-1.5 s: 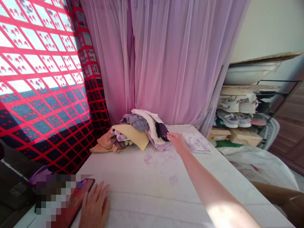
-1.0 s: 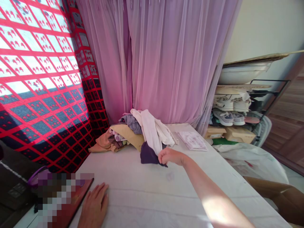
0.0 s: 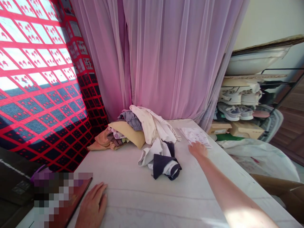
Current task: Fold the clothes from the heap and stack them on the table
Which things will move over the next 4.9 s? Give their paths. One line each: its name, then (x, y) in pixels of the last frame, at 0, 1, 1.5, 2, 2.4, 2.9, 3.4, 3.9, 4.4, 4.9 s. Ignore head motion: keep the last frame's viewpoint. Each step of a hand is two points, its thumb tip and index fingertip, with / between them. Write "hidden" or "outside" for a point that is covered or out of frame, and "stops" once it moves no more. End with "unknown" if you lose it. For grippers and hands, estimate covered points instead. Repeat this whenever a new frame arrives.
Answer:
white T-shirt with navy sleeves: (161, 159) (157, 137) (166, 161) (172, 155) (171, 154) (169, 167) (154, 182) (146, 189) (150, 190) (156, 186)
folded white patterned garment: (196, 136) (185, 140) stops
left hand: (106, 195)/(106, 186) (105, 194)/(107, 185) (132, 184)/(132, 172) (154, 175)/(154, 172) (156, 178)/(156, 179) (82, 151)/(88, 142) unknown
right hand: (190, 144)/(189, 144) (164, 127)/(159, 130) (171, 135)/(169, 137) (186, 134)/(185, 132) (197, 135)/(197, 134) (247, 139)/(238, 137) unknown

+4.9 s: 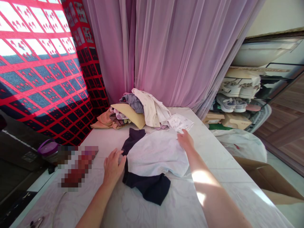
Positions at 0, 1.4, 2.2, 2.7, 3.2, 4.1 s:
white T-shirt with navy sleeves: (153, 158) (152, 158) (149, 170) (149, 169) (148, 161) (149, 159)
left hand: (123, 155)/(123, 151) (131, 169)/(131, 174) (122, 133)/(119, 133) (124, 128)/(123, 130) (123, 126)/(123, 123) (137, 173)/(133, 157)
right hand: (178, 133)/(178, 129) (188, 160)/(189, 155) (171, 134)/(170, 131) (169, 133)/(169, 134) (168, 132)/(168, 128) (186, 165)/(186, 164)

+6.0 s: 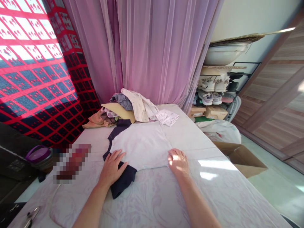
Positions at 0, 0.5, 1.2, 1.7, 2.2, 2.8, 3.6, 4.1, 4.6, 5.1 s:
white T-shirt with navy sleeves: (139, 148) (139, 148) (138, 146) (138, 144) (136, 146) (136, 149) (136, 151) (134, 151) stops
left hand: (126, 162)/(125, 154) (126, 162)/(125, 154) (134, 183)/(134, 172) (127, 167)/(130, 165) (119, 166)/(120, 166) (115, 145)/(110, 148) (120, 147)/(120, 143) (111, 133)/(109, 134) (109, 133)/(107, 132) (107, 133)/(106, 130)
right hand: (171, 155)/(168, 152) (155, 160)/(152, 159) (142, 173)/(138, 168) (148, 167)/(142, 162) (158, 167)/(151, 164) (160, 169)/(151, 164) (160, 169)/(151, 164) (160, 170)/(151, 165) (160, 172)/(150, 166) (154, 172)/(146, 170)

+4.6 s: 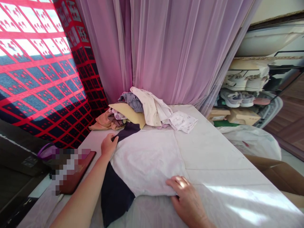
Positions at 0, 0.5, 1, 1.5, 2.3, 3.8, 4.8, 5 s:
left hand: (116, 137)/(114, 136) (114, 138)/(113, 134) (131, 195)/(134, 179) (127, 212)/(129, 196) (129, 210)/(129, 198) (113, 178)/(115, 176) (114, 169)/(115, 171) (119, 153)/(119, 154)
right hand: (178, 196)/(164, 185) (170, 197)/(160, 191) (168, 196)/(160, 194) (168, 194)/(160, 190) (166, 192)/(161, 189) (188, 185)/(182, 180) (184, 177)/(182, 176) (179, 160)/(179, 160)

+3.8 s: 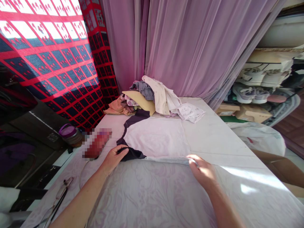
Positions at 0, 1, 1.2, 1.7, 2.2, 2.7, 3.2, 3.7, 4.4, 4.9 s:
left hand: (129, 148)/(129, 148) (130, 141)/(130, 144) (133, 131)/(133, 133) (133, 131)/(133, 129) (127, 137)/(130, 133) (129, 138)/(132, 133) (127, 136)/(132, 130) (127, 136)/(131, 132) (137, 141)/(139, 138) (147, 151)/(147, 140)
right hand: (191, 160)/(186, 157) (189, 154)/(186, 154) (185, 141)/(185, 142) (181, 140)/(182, 137) (184, 141)/(184, 137) (184, 142)/(183, 138) (185, 143)/(185, 139) (181, 143)/(177, 141) (177, 146)/(174, 146) (176, 146)/(174, 144)

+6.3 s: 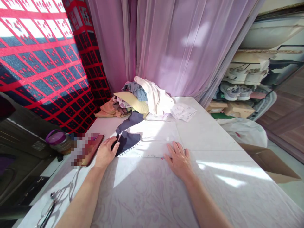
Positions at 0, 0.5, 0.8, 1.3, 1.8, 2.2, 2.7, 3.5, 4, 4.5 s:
left hand: (119, 143)/(118, 141) (119, 146)/(116, 147) (118, 146)/(116, 148) (119, 145)/(116, 147) (119, 144)/(115, 144) (119, 144)/(116, 143) (117, 143)/(117, 142) (113, 156)/(116, 142) (114, 151)/(116, 141) (112, 153)/(120, 150)
right hand: (167, 154)/(168, 146) (167, 155)/(167, 146) (166, 154)/(167, 145) (169, 152)/(169, 146) (182, 148)/(183, 144) (183, 149)/(182, 144) (177, 150)/(174, 146) (128, 132)/(127, 128) (127, 135)/(125, 133) (141, 148)/(135, 150)

